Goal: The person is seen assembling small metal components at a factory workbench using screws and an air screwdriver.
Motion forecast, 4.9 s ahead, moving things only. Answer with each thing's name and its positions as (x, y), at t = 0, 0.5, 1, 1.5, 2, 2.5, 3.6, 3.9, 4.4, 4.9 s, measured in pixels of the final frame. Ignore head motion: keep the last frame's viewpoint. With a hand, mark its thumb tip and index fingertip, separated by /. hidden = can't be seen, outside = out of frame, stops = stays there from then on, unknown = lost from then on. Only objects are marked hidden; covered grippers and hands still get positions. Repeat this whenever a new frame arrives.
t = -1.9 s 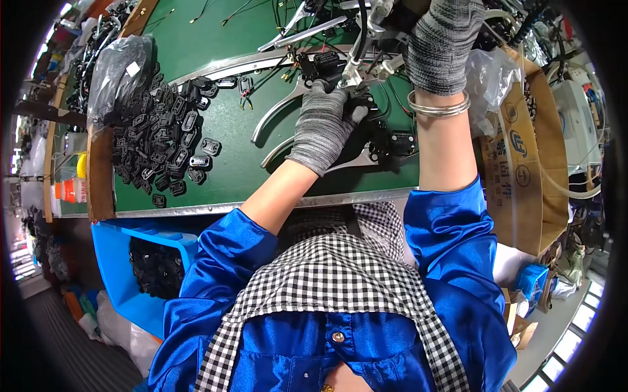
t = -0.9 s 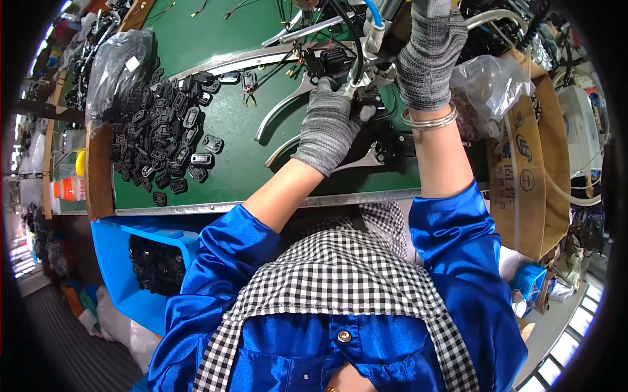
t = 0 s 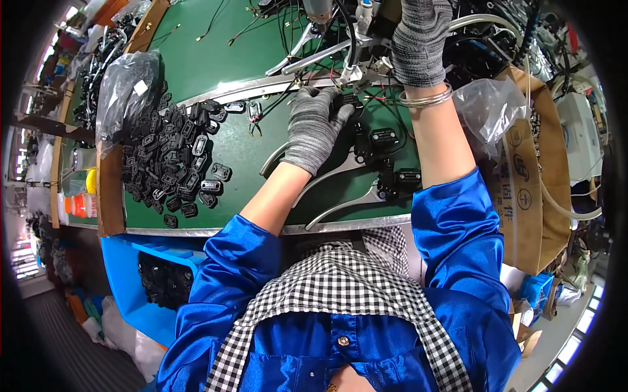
gold air screwdriver: (388, 14) (378, 22) (382, 27) (368, 21) (356, 35) (398, 16) outside outside stops
bunch of capped brake levers: (365, 149) (365, 149) (365, 149) (365, 149) (365, 149) (365, 149) (355, 143) (322, 112) (341, 130) (343, 144)
left hand: (346, 109)/(334, 92) (350, 110)/(335, 91) (357, 111)/(341, 93) (351, 114)/(334, 91) (352, 114)/(326, 84) (354, 117)/(327, 84) (338, 178)/(324, 145) (328, 156)/(313, 118) (377, 177)/(364, 129) (362, 162)/(368, 130)
right hand: outside outside outside outside outside outside (390, 153)/(398, 123) (429, 174)/(443, 135) (532, 165)/(528, 160) (523, 153)/(520, 152)

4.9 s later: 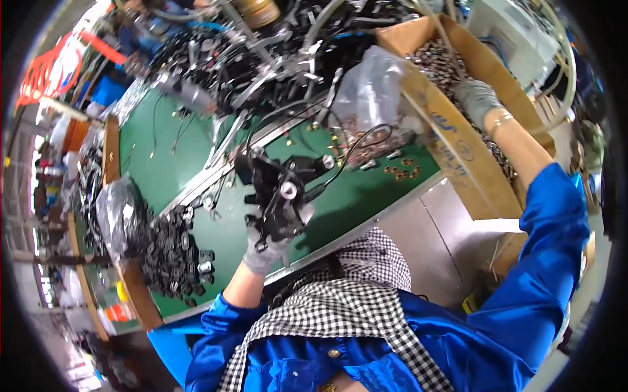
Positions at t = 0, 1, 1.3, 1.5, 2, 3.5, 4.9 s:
bunch of capped brake levers: (278, 196) (277, 185) (276, 152) (253, 170) (258, 199) (275, 209) (285, 209)
bolt with copper washers: hidden (440, 126) (316, 183) (291, 197) (312, 147) (339, 169) hidden
left hand: (283, 210)/(286, 178) (310, 205)/(298, 197) (306, 184)/(298, 181) (299, 188)/(289, 183) (268, 215)/(260, 183) (249, 205)/(269, 176) (275, 224)/(277, 195)
right hand: (466, 98)/(464, 99) (444, 127)/(430, 119) (318, 200)/(320, 180) (300, 203)/(302, 182) (323, 163)/(314, 137) (351, 160)/(358, 151) (457, 69)/(453, 66)

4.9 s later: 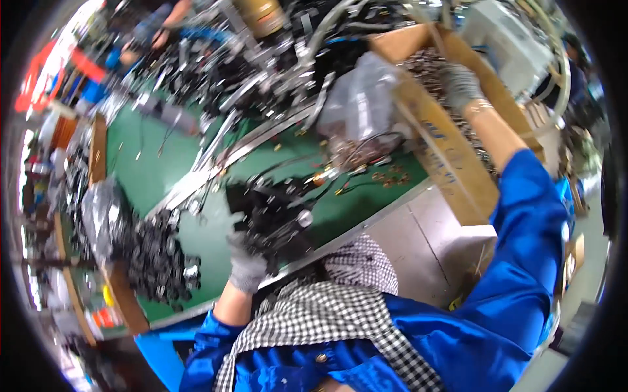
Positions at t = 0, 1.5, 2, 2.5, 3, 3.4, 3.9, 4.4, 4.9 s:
bunch of capped brake levers: (270, 216) (281, 224) (283, 223) (285, 216) (284, 223) (276, 213) (271, 215) (252, 200) (249, 207)
bolt with copper washers: hidden (286, 196) (298, 190) (292, 184) (294, 187) (274, 172) (270, 171) (238, 138) (231, 145)
bolt with copper washers: hidden hidden hidden hidden hidden hidden hidden (271, 176) (257, 193)
left hand: (261, 231)/(262, 202) (270, 244)/(254, 222) (269, 240)/(250, 217) (266, 230)/(250, 215) (269, 224)/(265, 200) (271, 227)/(268, 204) (261, 232)/(252, 210) (260, 222)/(256, 212) (261, 230)/(254, 221)
right hand: (442, 75)/(438, 72) (288, 208)/(289, 180) (301, 187)/(298, 171) (301, 190)/(296, 163) (320, 161)/(330, 152) (438, 63)/(439, 63) (432, 62)/(431, 64) (288, 186)/(272, 164) (266, 201)/(254, 182)

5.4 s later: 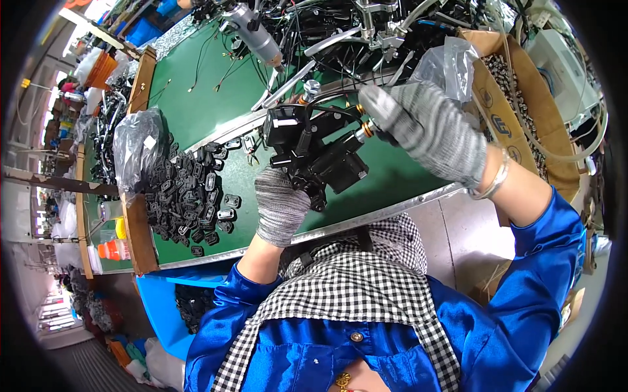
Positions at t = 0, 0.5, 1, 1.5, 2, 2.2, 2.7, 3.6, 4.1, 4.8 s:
bunch of capped brake levers: (314, 152) (310, 151) (304, 151) (106, 79) (165, 91) stops
bolt with copper washers: (369, 128) (362, 134) (340, 132) hidden hidden hidden hidden hidden hidden hidden
brake lever with open reservoir: hidden hidden hidden hidden hidden hidden hidden (264, 91) (365, 176) (345, 194)
brake lever with open reservoir: hidden hidden hidden hidden hidden hidden hidden (213, 86) (323, 138) (310, 125)
left hand: (311, 176)/(307, 167) (305, 178)/(303, 165) (298, 178)/(289, 166) (118, 99)/(112, 100) (166, 91)/(163, 97) (196, 41)/(186, 45) (261, 3)/(254, 8) (200, 70)/(214, 72) (283, 163)/(287, 151) (281, 167)/(279, 155)
right hand: (368, 131)/(371, 122) (372, 136)/(366, 123) (338, 134)/(343, 119) (353, 192)/(368, 189) (362, 206)/(371, 202) (365, 212)/(374, 209) (371, 197)/(379, 193) (321, 160)/(328, 143) (359, 165)/(370, 148) (362, 183)/(352, 156)

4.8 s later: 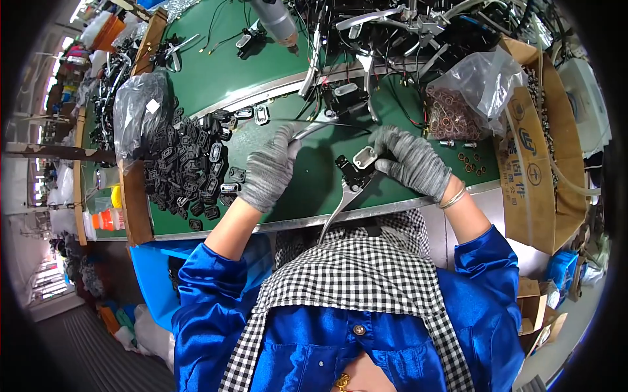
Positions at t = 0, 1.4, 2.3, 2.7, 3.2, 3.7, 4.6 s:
brake lever with open reservoir: (355, 176) (365, 160) (382, 166) stops
brake lever with open reservoir: (339, 103) (370, 127) stops
brake lever with open reservoir: (250, 40) (277, 37) (319, 108) (337, 110) (326, 110) (332, 109) (341, 107)
left hand: (294, 143)/(294, 129) (272, 40)/(283, 25) (308, 136)/(301, 132) (308, 145)/(305, 130) (288, 155)/(278, 140) (213, 182)/(204, 178) (312, 139)/(306, 127)
right hand: (381, 172)/(374, 141) (381, 160)/(391, 130) (399, 168)/(401, 143) (399, 169)/(404, 144) (358, 117)/(358, 95) (259, 122)/(255, 108) (362, 93)/(362, 77)

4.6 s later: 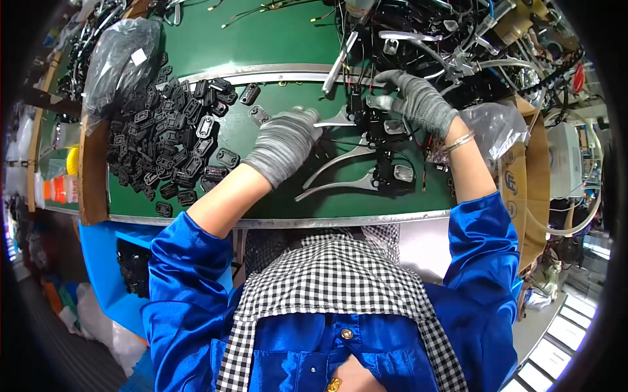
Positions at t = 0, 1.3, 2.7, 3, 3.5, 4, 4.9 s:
brake lever with open reservoir: (357, 111) (381, 44) (391, 59) (400, 49) (495, 93) (561, 170) hidden
left hand: (317, 135)/(312, 121) (322, 96)/(337, 112) (343, 119)/(341, 106) (361, 126)/(359, 109) (425, 146)/(419, 122) (496, 207)/(506, 166) (304, 152)/(309, 137)
right hand: (381, 102)/(382, 86) (402, 76)/(391, 64) (403, 77)/(404, 70) (424, 73)/(427, 66) (497, 131)/(502, 123) (500, 214)/(506, 181) (600, 221)/(599, 220)

